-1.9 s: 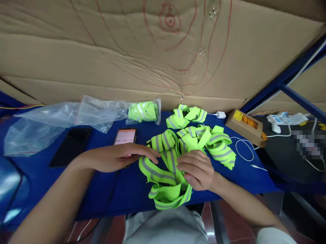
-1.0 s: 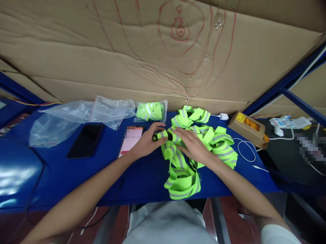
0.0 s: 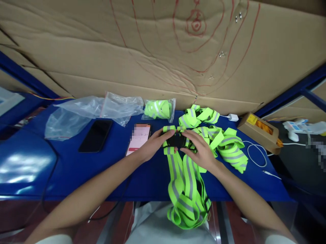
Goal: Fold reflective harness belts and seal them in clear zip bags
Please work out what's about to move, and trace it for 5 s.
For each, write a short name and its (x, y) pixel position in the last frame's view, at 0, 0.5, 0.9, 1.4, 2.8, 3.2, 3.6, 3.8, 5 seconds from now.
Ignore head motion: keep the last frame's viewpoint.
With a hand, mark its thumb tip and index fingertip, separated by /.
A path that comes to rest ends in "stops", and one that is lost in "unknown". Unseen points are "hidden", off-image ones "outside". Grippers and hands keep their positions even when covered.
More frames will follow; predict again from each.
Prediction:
neon green reflective harness belt: (184, 173) (188, 173) (188, 175) (187, 176) (177, 145) (185, 152) (183, 150) (183, 151) (196, 150)
left hand: (175, 130)/(176, 131) (183, 151)/(183, 137) (183, 149)/(182, 138) (182, 151)/(183, 140) unknown
right hand: (182, 149)/(182, 133) (193, 138)/(189, 138) (190, 145)/(187, 135) (186, 148)/(181, 133) outside (286, 134)/(292, 123) (204, 152)/(191, 141) (203, 151)/(190, 140) (225, 143)/(195, 93)

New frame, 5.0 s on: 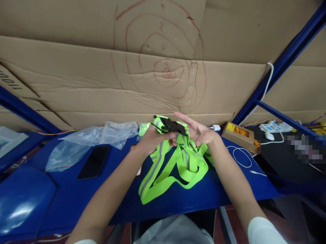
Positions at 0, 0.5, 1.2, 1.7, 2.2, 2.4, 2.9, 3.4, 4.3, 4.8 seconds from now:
neon green reflective harness belt: (174, 155) (174, 152) (172, 154) (178, 153) (176, 154) (175, 153) (177, 152) (169, 144) (173, 153) (177, 148)
left hand: (178, 137)/(175, 136) (182, 134)/(176, 127) (182, 135)/(177, 125) (188, 139)/(192, 134) (174, 130)/(184, 130) (178, 139)/(183, 129) (180, 137)/(188, 136) (168, 136)/(175, 128) (169, 144)/(177, 131) (174, 139)/(179, 130)
right hand: (193, 146)/(172, 116) (178, 120)/(177, 117) (176, 130)/(174, 119) (180, 126)/(180, 117) (190, 127)/(173, 128) (189, 124)/(179, 116) (180, 128)/(174, 120) (184, 125)/(169, 125) (173, 138)/(168, 123) (180, 131)/(175, 121)

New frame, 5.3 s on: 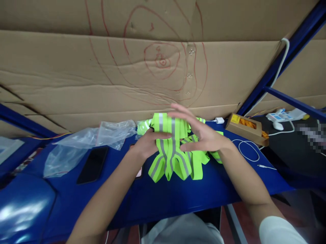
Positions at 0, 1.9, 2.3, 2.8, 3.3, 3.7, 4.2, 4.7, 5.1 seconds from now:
neon green reflective harness belt: (170, 144) (171, 142) (170, 140) (173, 133) (177, 136) (169, 131) (173, 128) (169, 132) (174, 135)
left hand: (173, 136)/(174, 129) (174, 148)/(181, 133) (175, 147)/(178, 122) (178, 145)/(181, 134) (179, 144)/(184, 140) (160, 118)/(167, 118) (172, 136)/(171, 128) (167, 128)/(168, 127) (164, 129)/(159, 117)
right hand: (177, 143)/(168, 114) (176, 142)/(167, 130) (174, 142)/(168, 133) (175, 137)/(171, 127) (175, 133)/(175, 129) (175, 128)/(162, 121) (174, 124)/(174, 106) (165, 133)/(166, 120) (170, 136)/(172, 126)

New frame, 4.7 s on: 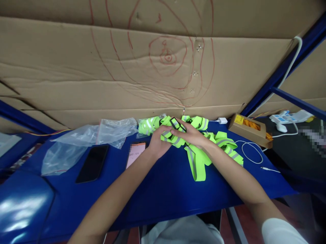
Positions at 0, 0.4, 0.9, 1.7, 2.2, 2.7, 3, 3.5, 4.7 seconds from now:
neon green reflective harness belt: (173, 132) (178, 135) (201, 135) (204, 136) (200, 144) (195, 145) (195, 146) (191, 150) (185, 166)
clear zip bag: (117, 130) (117, 130) (118, 127) (184, 160) (175, 149) (166, 153) (165, 153) (165, 150) (160, 164)
left hand: (171, 128)/(172, 126) (168, 128)/(162, 116) (104, 131)/(101, 131) (185, 177)/(194, 148) (184, 163)/(177, 134) (183, 166)/(178, 139) (181, 165)/(178, 139) (184, 161)/(175, 137) (185, 177)/(181, 158)
right hand: (169, 133)/(169, 119) (174, 136)/(175, 126) (201, 136)/(201, 129) (206, 133)/(206, 126) (195, 146)/(198, 134) (193, 149)/(194, 133) (193, 148)/(195, 132) (190, 154)/(188, 140) (189, 173)/(181, 164)

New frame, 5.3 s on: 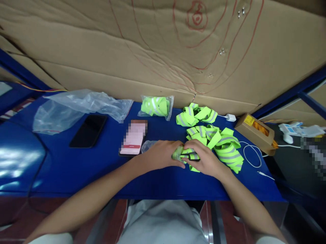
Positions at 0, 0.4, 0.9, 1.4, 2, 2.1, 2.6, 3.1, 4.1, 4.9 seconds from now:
neon green reflective harness belt: (185, 155) (188, 158) (186, 152) (187, 152) (184, 155) (184, 156) (172, 163) (180, 168) (174, 168) (170, 160)
clear zip bag: (159, 150) (160, 152) (161, 152) (162, 154) (165, 163) (165, 164) (166, 167) (178, 169) (173, 165) (171, 157)
left hand: (184, 168)/(181, 151) (186, 168)/(180, 155) (189, 164)/(183, 148) (190, 164)/(185, 144) (195, 171)/(191, 137) (194, 172)/(191, 136) (192, 158)/(186, 133) (185, 143)/(187, 139) (180, 145)/(184, 147) (175, 136)/(178, 139)
right hand: (184, 160)/(183, 150) (188, 173)/(185, 149) (186, 157)/(183, 145) (186, 151)/(193, 144) (189, 160)/(187, 145) (189, 158)/(189, 145) (188, 155)/(181, 153) (191, 151)/(187, 141) (193, 147)/(188, 144) (193, 146)/(191, 140)

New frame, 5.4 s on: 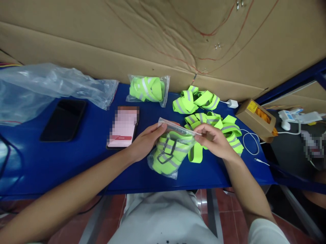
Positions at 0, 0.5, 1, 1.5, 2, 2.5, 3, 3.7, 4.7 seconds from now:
neon green reflective harness belt: (170, 153) (172, 159) (176, 162) (181, 171) (183, 180) (178, 166) (126, 160) (46, 151) (46, 151)
clear zip bag: (170, 149) (172, 155) (175, 159) (180, 169) (182, 178) (178, 162) (126, 157) (45, 150) (45, 150)
neon green reflective harness belt: (202, 127) (202, 127) (202, 127) (202, 127) (202, 127) (202, 127) (202, 127) (201, 127) (182, 139)
left hand: (170, 124)/(177, 126) (175, 130)/(182, 131) (180, 156)/(185, 131) (183, 171)/(188, 133) (194, 186)/(196, 142) (176, 172)/(164, 145) unknown
right hand: (194, 136)/(195, 138) (192, 136)/(193, 139) (191, 138)/(192, 140) (187, 141)/(191, 145) (189, 144)/(189, 147) (205, 133)/(194, 131) (183, 141)/(178, 139) (187, 138)/(186, 131) (171, 178)/(168, 161)

